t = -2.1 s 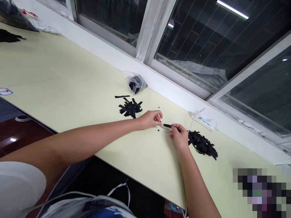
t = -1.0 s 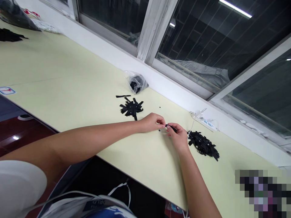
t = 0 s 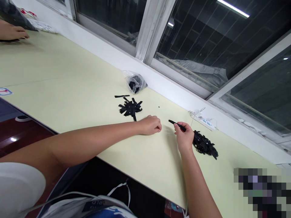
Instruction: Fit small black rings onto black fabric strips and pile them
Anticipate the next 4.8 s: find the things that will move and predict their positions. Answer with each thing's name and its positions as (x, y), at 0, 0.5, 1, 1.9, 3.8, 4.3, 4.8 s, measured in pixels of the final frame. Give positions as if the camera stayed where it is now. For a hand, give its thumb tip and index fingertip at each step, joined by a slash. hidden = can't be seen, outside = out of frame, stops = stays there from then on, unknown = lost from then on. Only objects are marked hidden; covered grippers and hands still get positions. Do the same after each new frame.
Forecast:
black fabric strip: (177, 125) (173, 125) (173, 125) (171, 128) hidden hidden hidden
left hand: (159, 130)/(160, 133) (157, 130)/(159, 132) (159, 127)/(159, 129) (167, 126)/(166, 127) (156, 112)/(158, 112) (139, 107)/(141, 108) (142, 118)/(143, 119)
right hand: (175, 123)/(178, 123) (171, 124)/(173, 124) (171, 124)/(173, 124) (165, 126)/(168, 126) unknown

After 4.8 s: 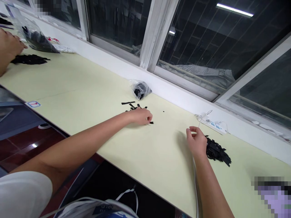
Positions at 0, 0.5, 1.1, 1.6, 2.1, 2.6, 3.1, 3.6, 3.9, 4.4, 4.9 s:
black fabric strip: (151, 123) (167, 135) (173, 129) (170, 130) (171, 127) (173, 129) (175, 128) (173, 128) (173, 127) (175, 127) (171, 122)
left hand: (147, 123)/(148, 124) (173, 131)/(172, 128) (173, 132)/(175, 131) (169, 130)/(171, 134) (167, 125)/(169, 127) (165, 120)/(169, 119) (172, 129)/(174, 129) (172, 129)/(172, 128) (171, 128)/(172, 127) (173, 127)/(173, 129) (169, 122)/(170, 124)
right hand: (187, 129)/(188, 128) (172, 129)/(170, 130) (174, 128)/(175, 126) (170, 130)/(169, 129) (175, 128)/(176, 129) (176, 128)/(177, 129) (177, 127)/(178, 128) (175, 128)/(176, 128) (175, 129)/(175, 128) (175, 129)/(176, 127) (171, 132)/(171, 130)

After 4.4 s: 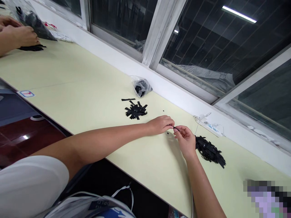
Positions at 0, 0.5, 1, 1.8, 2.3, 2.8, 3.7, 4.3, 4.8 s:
black fabric strip: (175, 128) (171, 123) (170, 124) (173, 129) (171, 129) (172, 129) hidden hidden hidden
left hand: (173, 127)/(173, 129) (169, 122)/(170, 124) (168, 123)/(168, 125) (172, 130)/(172, 132) (171, 130)/(172, 131) (171, 131)/(172, 131) (145, 111)/(145, 109) (149, 109)/(147, 108) (149, 107)/(149, 104)
right hand: (175, 130)/(176, 128) (170, 132)/(170, 130) (168, 134)/(166, 135) (176, 129)/(180, 130) (173, 131)/(177, 130) (173, 131)/(177, 130) (196, 134)/(198, 130) (192, 132)/(193, 129) (190, 132)/(191, 129)

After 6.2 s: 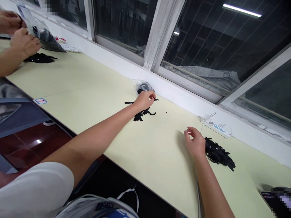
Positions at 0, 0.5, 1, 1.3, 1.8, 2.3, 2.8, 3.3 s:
black fabric strip: (155, 99) (153, 97) (150, 95) (151, 96) (174, 121) (176, 129) (172, 132) (172, 132)
left hand: (152, 99)/(156, 99) (152, 98)/(152, 96) (151, 96)/(149, 95) (151, 95)/(149, 94) (176, 122)/(173, 121) (173, 130)/(178, 129) (170, 132)/(171, 135) (169, 132)/(168, 137)
right hand: (186, 131)/(187, 128) (186, 131)/(187, 129) (186, 131)/(186, 129) (186, 131)/(187, 129) (173, 129)/(171, 127) (175, 130)/(174, 131) (174, 135)/(171, 137) (174, 137)/(171, 140)

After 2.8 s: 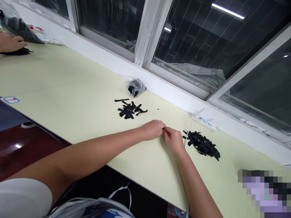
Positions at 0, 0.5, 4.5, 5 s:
black fabric strip: (163, 129) (163, 128) (170, 144) (170, 144)

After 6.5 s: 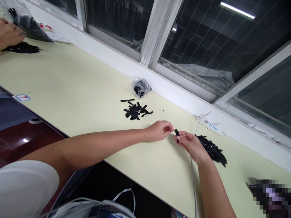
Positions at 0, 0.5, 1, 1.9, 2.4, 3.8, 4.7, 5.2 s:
black fabric strip: (177, 134) (174, 135) (171, 136) (168, 133) (170, 132) (170, 129) (170, 128) (168, 128)
right hand: (178, 137)/(177, 135) (172, 138)/(172, 133) (171, 138)/(169, 132) (171, 138)/(169, 129) (171, 135)/(171, 129) (172, 132)/(171, 133) (174, 132)/(173, 134) (173, 133)/(170, 134)

